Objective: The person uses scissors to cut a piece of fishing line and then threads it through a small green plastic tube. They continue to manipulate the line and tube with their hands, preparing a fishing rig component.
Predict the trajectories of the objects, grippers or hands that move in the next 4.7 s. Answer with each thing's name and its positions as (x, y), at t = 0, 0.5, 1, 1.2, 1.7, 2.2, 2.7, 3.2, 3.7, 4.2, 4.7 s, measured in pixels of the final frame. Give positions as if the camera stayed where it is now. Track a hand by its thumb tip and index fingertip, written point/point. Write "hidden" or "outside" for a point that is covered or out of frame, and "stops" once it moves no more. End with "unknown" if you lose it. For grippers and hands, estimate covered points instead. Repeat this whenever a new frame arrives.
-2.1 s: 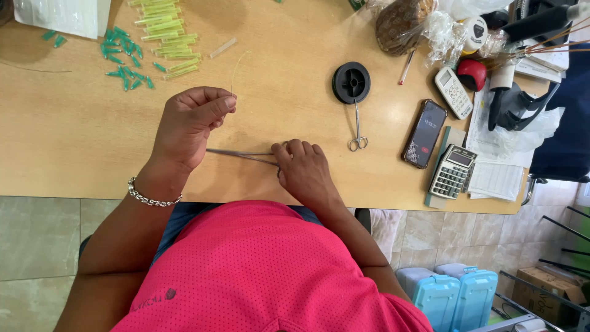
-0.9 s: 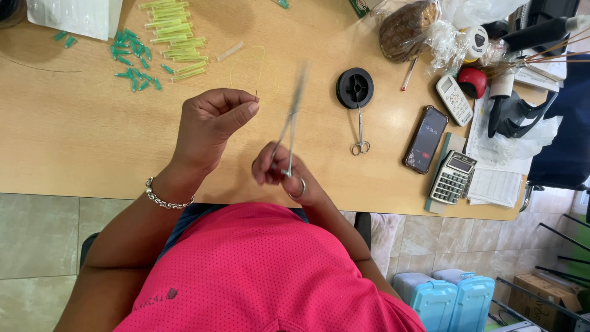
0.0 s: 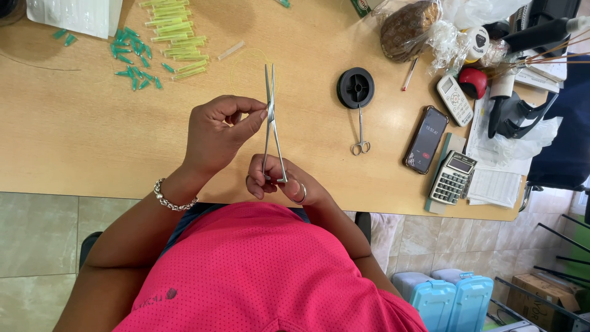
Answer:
yellow fishing line with needle tip: (268, 77) (269, 75) (269, 75) (268, 75) (274, 81) (262, 79) (267, 80) (275, 86) (279, 85) (285, 85) (288, 88)
right hand: (301, 192)/(257, 184) (306, 192)/(263, 186) (311, 193)/(265, 188) (310, 190)/(269, 187) (299, 186)/(280, 191) (312, 192)/(258, 186) (323, 175)/(259, 183) (326, 170)/(266, 186) (321, 167)/(274, 185) (327, 166)/(277, 185) (321, 175)/(272, 186)

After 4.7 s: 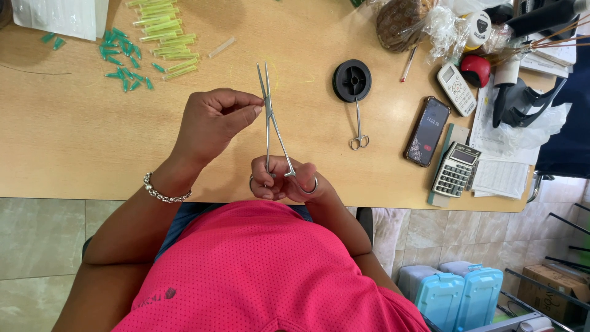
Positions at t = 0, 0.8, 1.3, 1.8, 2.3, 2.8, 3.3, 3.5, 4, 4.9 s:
long steel forceps: (272, 124) (270, 123) (275, 142) (277, 142) (277, 140) (277, 140) (277, 142) (277, 142) (294, 146) (281, 162)
yellow fishing line with needle tip: (279, 83) (279, 81) (254, 74) (255, 76) (255, 76) (254, 76) (256, 74) (254, 76) (249, 81) (270, 158)
left hand: (257, 112)/(262, 104) (255, 110)/(258, 102) (246, 105)/(251, 96) (245, 110)/(251, 98) (246, 110)/(252, 98) (244, 110)/(252, 98) (244, 115)/(253, 101) (242, 115)/(251, 100) (235, 108)/(241, 96) (265, 165)/(268, 160)
right hand: (315, 172)/(268, 183) (300, 164)/(279, 180) (279, 199)/(281, 186) (278, 196)/(290, 184) (273, 191)/(289, 181) (276, 191)/(294, 182) (275, 194)/(292, 181) (275, 193)/(293, 182) (303, 185)/(313, 150) (285, 151)/(274, 154)

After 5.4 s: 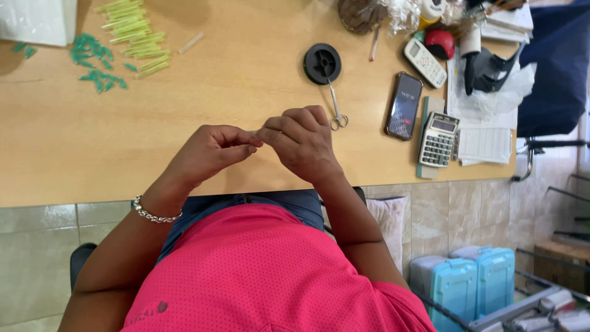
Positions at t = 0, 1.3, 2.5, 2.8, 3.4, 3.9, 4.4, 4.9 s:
yellow fishing line with needle tip: (256, 136) (221, 114) (235, 127) (234, 140) (191, 93) (206, 103) (224, 120) (230, 109)
left hand: (255, 148)/(261, 144) (217, 117)/(225, 101) (233, 138)/(240, 127) (231, 156)/(242, 147) (193, 104)/(195, 84) (212, 120)/(216, 99) (225, 134)/(232, 123) (231, 118)/(236, 108)
right hand: (263, 127)/(261, 136) (239, 131)/(237, 128) (245, 127)/(237, 126) (242, 121)/(239, 122) (220, 146)/(218, 143) (226, 134)/(224, 133) (240, 118)/(239, 115) (241, 118)/(238, 119)

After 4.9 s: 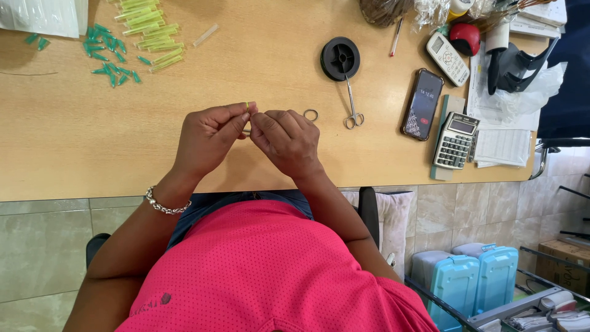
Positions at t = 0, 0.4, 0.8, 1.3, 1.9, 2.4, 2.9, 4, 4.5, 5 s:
yellow fishing line with needle tip: (247, 107) (240, 106) (245, 131) (248, 130) (253, 132) (251, 136) (261, 119) (269, 119) (266, 112) (260, 115)
left hand: (247, 116)/(253, 106) (241, 115)/(248, 113) (247, 139)/(248, 142) (247, 140)/(250, 140) (247, 142)/(243, 123) (247, 137)/(247, 120) (256, 121)/(256, 114) (263, 120)/(259, 116) (258, 115)/(255, 115) (257, 116)/(254, 116)
right hand: (258, 117)/(255, 119) (259, 123)/(259, 121) (253, 133)/(253, 120) (252, 135)/(266, 119) (257, 137)/(262, 115) (247, 140)/(248, 134) (263, 116)/(263, 117) (277, 114)/(278, 118) (256, 137)/(282, 90) (249, 126)/(250, 98)

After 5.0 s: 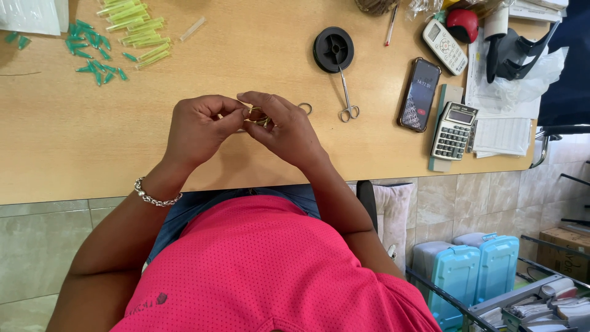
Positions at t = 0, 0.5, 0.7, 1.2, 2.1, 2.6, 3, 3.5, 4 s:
yellow fishing line with needle tip: (252, 110) (248, 110) (246, 112) (246, 114) (240, 112) (238, 110) (255, 99) (277, 82) (264, 90)
clear plastic tube cap: (193, 29) (193, 29) (193, 29) (193, 29) (193, 29) (193, 29) (193, 29) (249, 69) (249, 87)
left hand: (249, 112)/(246, 111) (245, 110)/(242, 109) (247, 111)/(244, 112) (247, 114)/(243, 114) (244, 114)/(240, 115) (243, 112)/(239, 113) (214, 57)/(203, 43) (257, 70)/(256, 70) (253, 85)/(258, 85)
right hand: (242, 122)/(241, 93) (239, 126)/(240, 92) (242, 120)/(239, 100) (244, 125)/(241, 105) (245, 115)/(240, 108) (244, 112)/(242, 109) (257, 102)/(257, 99) (283, 86)/(283, 83) (271, 93)/(272, 91)

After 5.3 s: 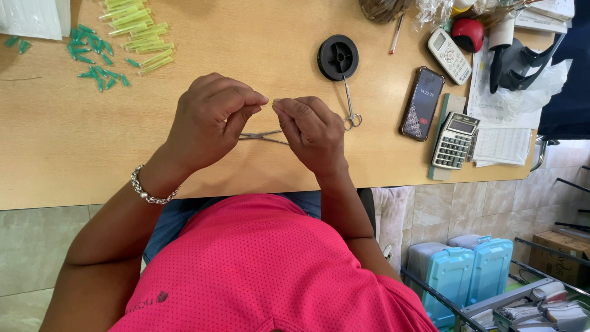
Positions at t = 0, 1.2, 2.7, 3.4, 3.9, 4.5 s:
yellow fishing line with needle tip: (274, 102) (267, 109) (268, 117) (272, 125) (270, 117) (269, 116)
clear plastic tube cap: (256, 104) (247, 108) (246, 116) (240, 121) (236, 114) (238, 114)
left hand: (257, 98)/(262, 102) (260, 112)/(261, 107) (259, 117)/(264, 112) (264, 128)/(265, 123) (261, 122)/(259, 115) (261, 121)/(260, 112)
right hand: (279, 106)/(278, 103) (275, 111)/(273, 109) (270, 120)/(272, 109) (263, 129)/(263, 104) (272, 127)/(274, 103) (274, 120)/(270, 100)

